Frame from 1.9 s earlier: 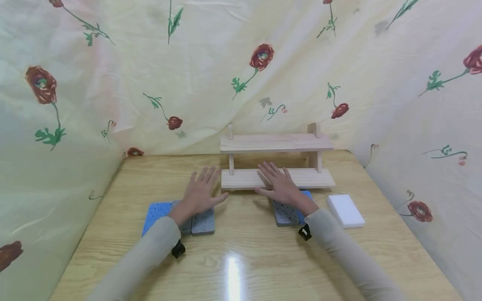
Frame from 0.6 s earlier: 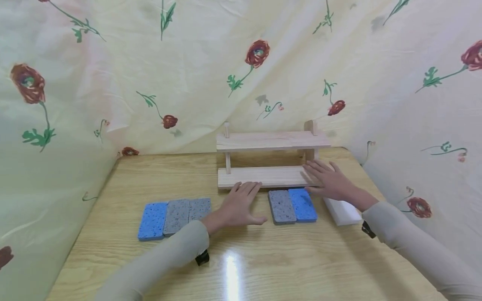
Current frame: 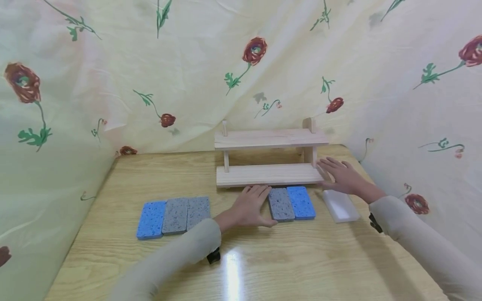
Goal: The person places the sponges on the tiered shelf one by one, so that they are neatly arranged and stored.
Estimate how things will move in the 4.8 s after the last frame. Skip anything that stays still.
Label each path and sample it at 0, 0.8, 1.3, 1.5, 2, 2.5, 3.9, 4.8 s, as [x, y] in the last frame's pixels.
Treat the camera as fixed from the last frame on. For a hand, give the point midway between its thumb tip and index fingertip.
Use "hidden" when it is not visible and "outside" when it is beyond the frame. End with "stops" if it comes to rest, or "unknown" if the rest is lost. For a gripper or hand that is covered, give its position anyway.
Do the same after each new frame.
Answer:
gray speckled sponge: [281, 204] [281, 204] [281, 204] [282, 206] [282, 206] [281, 208] [276, 208] [266, 182]
left hand: [281, 204] [282, 204] [283, 204] [284, 206] [284, 206] [283, 208] [278, 206] [267, 180]

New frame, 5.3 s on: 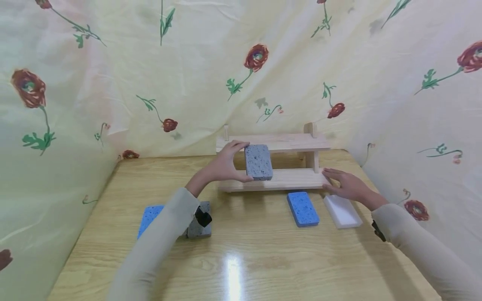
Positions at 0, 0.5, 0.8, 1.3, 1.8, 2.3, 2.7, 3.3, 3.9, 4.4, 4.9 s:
gray speckled sponge: [258, 161] [254, 149] [254, 145] [251, 142] [245, 140] stops
left hand: [259, 161] [254, 148] [255, 144] [252, 141] [248, 139] [247, 139] [246, 140] [246, 141] [246, 140] [247, 138] [265, 144]

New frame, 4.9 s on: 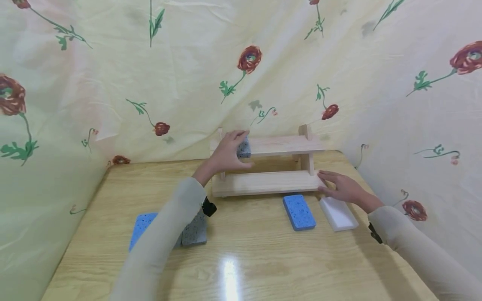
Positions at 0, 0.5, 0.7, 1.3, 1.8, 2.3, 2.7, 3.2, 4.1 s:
left hand: [259, 147] [283, 173] [290, 184] [298, 209] [298, 216] [298, 215] [301, 213] [304, 215] [304, 216]

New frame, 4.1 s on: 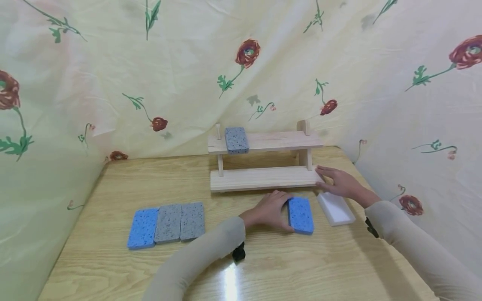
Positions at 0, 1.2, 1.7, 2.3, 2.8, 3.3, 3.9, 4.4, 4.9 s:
blue speckled sponge: [300, 215] [287, 213] [282, 198] [276, 173] [271, 152] [267, 139] [263, 136] stops
left hand: [302, 212] [289, 208] [283, 194] [276, 171] [270, 149] [267, 138] [265, 135] stops

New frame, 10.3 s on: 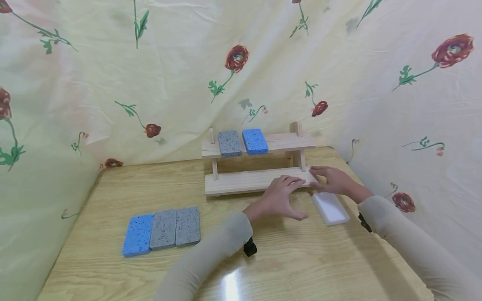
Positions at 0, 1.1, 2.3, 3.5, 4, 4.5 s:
left hand: [314, 198] [329, 209] [336, 210] [338, 209] [336, 212] [328, 215]

